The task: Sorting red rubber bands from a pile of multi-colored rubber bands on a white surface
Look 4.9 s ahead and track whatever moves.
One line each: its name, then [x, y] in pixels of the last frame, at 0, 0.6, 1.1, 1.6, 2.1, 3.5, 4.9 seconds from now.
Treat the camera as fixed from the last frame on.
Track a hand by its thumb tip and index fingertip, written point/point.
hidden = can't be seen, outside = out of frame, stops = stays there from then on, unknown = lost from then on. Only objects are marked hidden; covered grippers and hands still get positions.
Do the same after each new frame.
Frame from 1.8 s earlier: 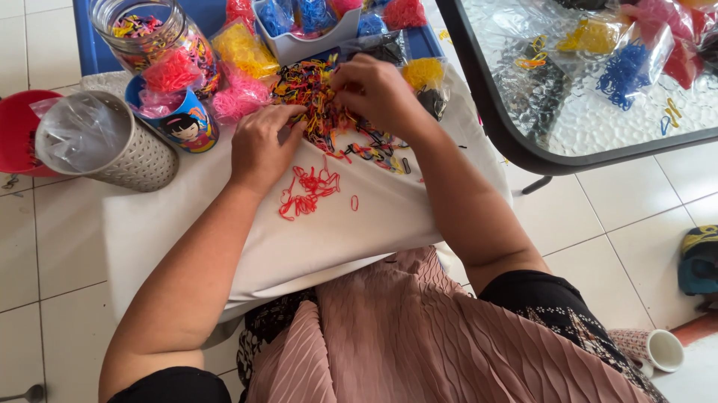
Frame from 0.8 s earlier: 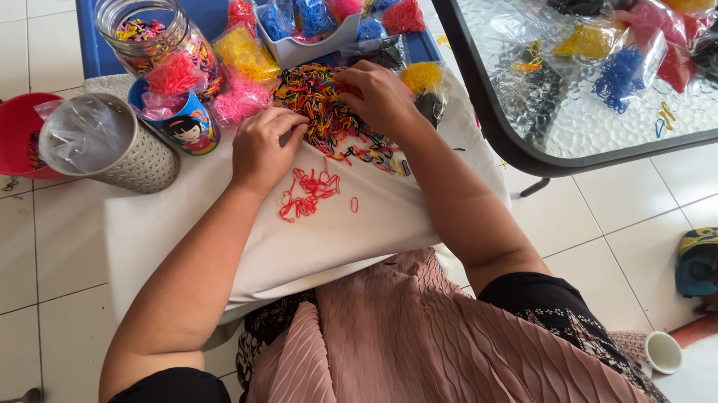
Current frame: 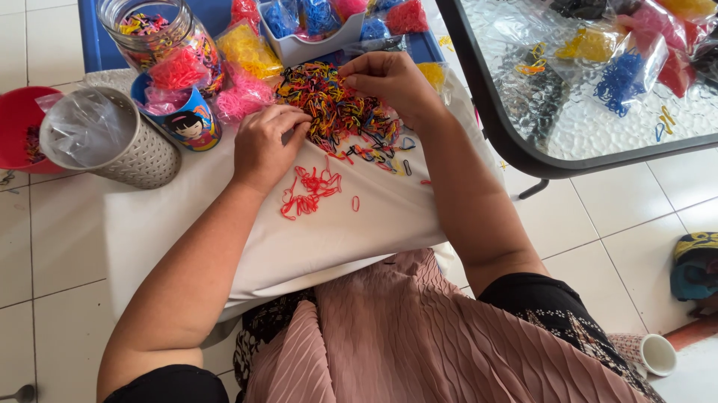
left hand: [307, 123]/[309, 120] [301, 116]/[305, 110] [299, 121]/[300, 107] [301, 122]/[304, 115] [303, 124]/[304, 116] [304, 126]/[304, 117] [316, 137]/[313, 141]
right hand: [345, 81]/[340, 73] [320, 120]/[311, 120] [341, 99]/[334, 88] [358, 65]/[347, 63] [358, 99]/[354, 97] [348, 95]/[339, 97] [363, 84]/[344, 71]

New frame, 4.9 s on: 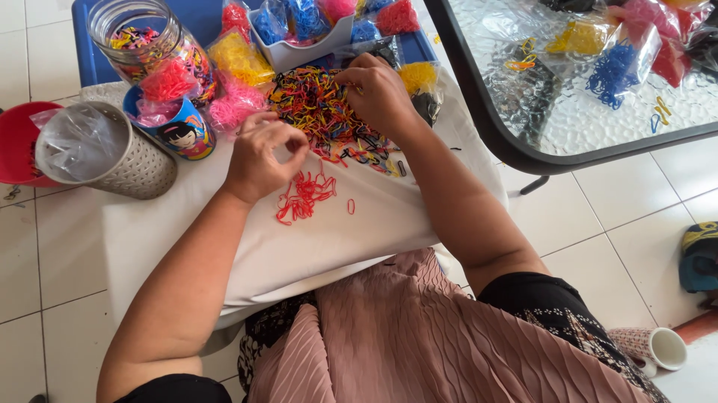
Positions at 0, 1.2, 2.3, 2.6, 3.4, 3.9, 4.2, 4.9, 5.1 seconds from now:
red rubber band: hidden hidden hidden [328, 86] [312, 124] [318, 167] [318, 167] hidden hidden
left hand: [307, 144]/[305, 147] [299, 133]/[293, 139] stops
right hand: [354, 88]/[334, 76] [330, 77]/[324, 74] [327, 103]/[324, 98] [332, 83]/[327, 81] [326, 131]/[313, 120] [340, 108]/[334, 105] [331, 104]/[323, 94] [331, 100]/[323, 95] [329, 102]/[321, 100]

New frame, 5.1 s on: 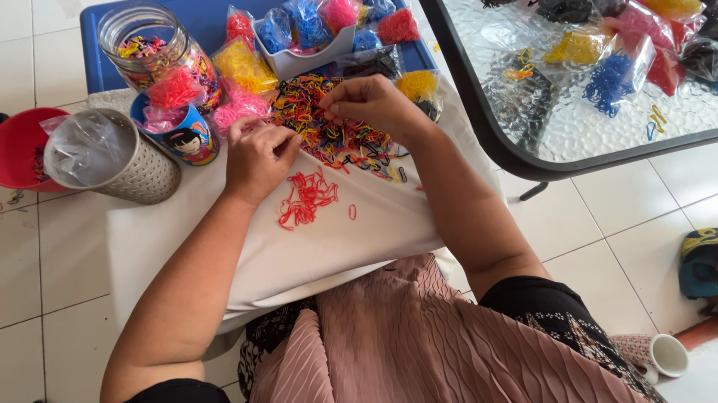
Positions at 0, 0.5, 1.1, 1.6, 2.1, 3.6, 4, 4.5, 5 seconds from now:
right hand: [331, 109]/[323, 107] [343, 115]/[342, 110] [340, 124]/[338, 118] [338, 93]/[335, 94] [341, 90]/[336, 86] [340, 95]/[336, 91] [331, 131]/[328, 124] [333, 105]/[329, 107] [333, 107]/[329, 104]

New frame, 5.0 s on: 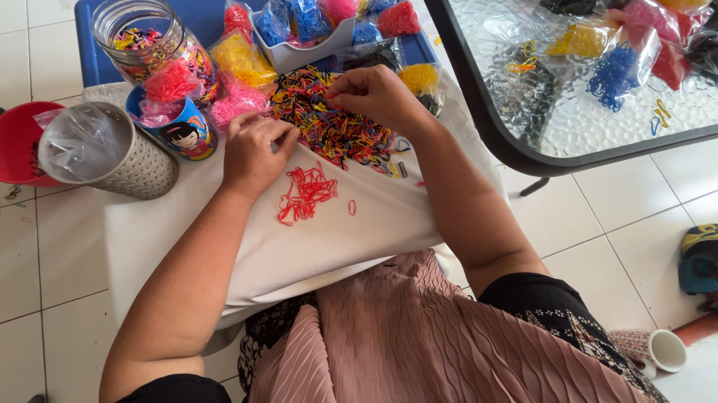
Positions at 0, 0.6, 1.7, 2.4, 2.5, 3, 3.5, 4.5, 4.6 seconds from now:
left hand: [297, 129]/[292, 134] [297, 128]/[293, 132] [296, 131]/[292, 134] [295, 132]/[293, 133] [295, 131]/[293, 133] [297, 131]/[293, 133] [295, 131]/[293, 131] [295, 130]/[302, 111] [293, 130]/[299, 108]
right hand: [332, 101]/[328, 99] [340, 107]/[334, 104] [330, 103]/[330, 100] [328, 144]/[319, 130] [352, 157]/[338, 109] [352, 111]/[340, 82] [350, 81]/[333, 84] [343, 96]/[331, 91] [329, 109]/[324, 102]

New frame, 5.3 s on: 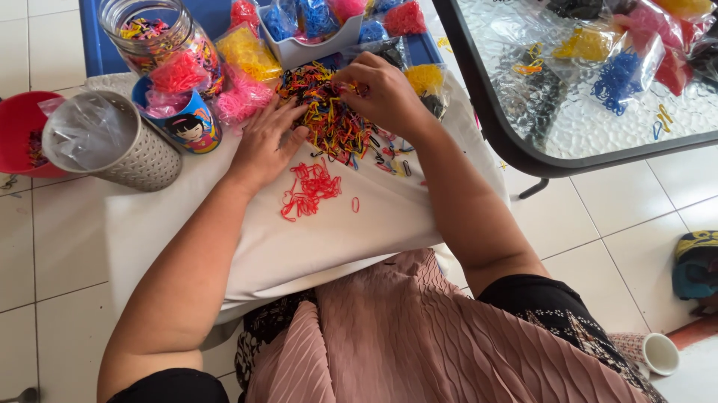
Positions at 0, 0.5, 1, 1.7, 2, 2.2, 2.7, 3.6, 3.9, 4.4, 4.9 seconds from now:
right hand: [342, 92]/[334, 80] [338, 110]/[337, 107] [348, 93]/[338, 84] [367, 93]/[362, 94] [355, 99]/[360, 99] [349, 103]/[353, 99] [371, 100]/[365, 109] [318, 177]/[313, 173] [327, 104]/[325, 105] [343, 88]/[340, 85] [342, 96]/[335, 94]

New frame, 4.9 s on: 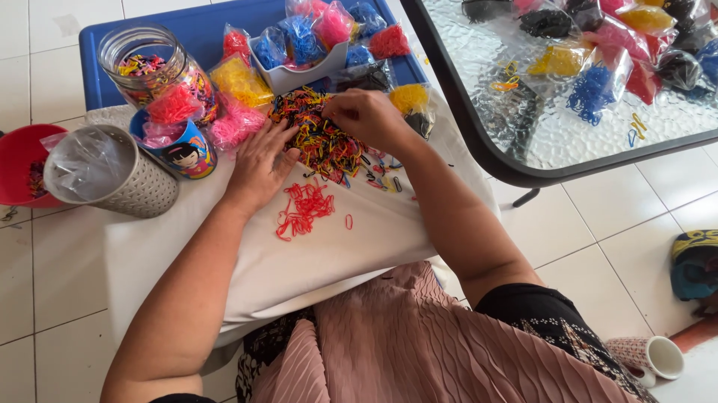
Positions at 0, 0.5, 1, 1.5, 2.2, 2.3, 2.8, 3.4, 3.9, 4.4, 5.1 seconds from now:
red rubber band: hidden hidden [321, 115] [299, 144] [301, 160] [297, 174] hidden hidden hidden hidden hidden
left hand: [298, 148]/[299, 127] [299, 149]/[298, 127] [299, 144]/[298, 124] [305, 150]/[299, 136] [297, 149]/[292, 143] [296, 148]/[291, 141] [295, 149]/[291, 144] [292, 146]/[286, 142] [292, 146]/[286, 144] [288, 145]/[283, 142] [293, 146]/[290, 140]
right hand: [332, 117]/[326, 116] [327, 125]/[326, 122] [322, 118]/[322, 113] [305, 141]/[300, 140] [312, 168]/[304, 161] [315, 184]/[297, 174] [309, 179]/[309, 183] [301, 170]/[297, 168] [310, 157]/[313, 157] [301, 193]/[297, 193] [306, 136]/[299, 128]

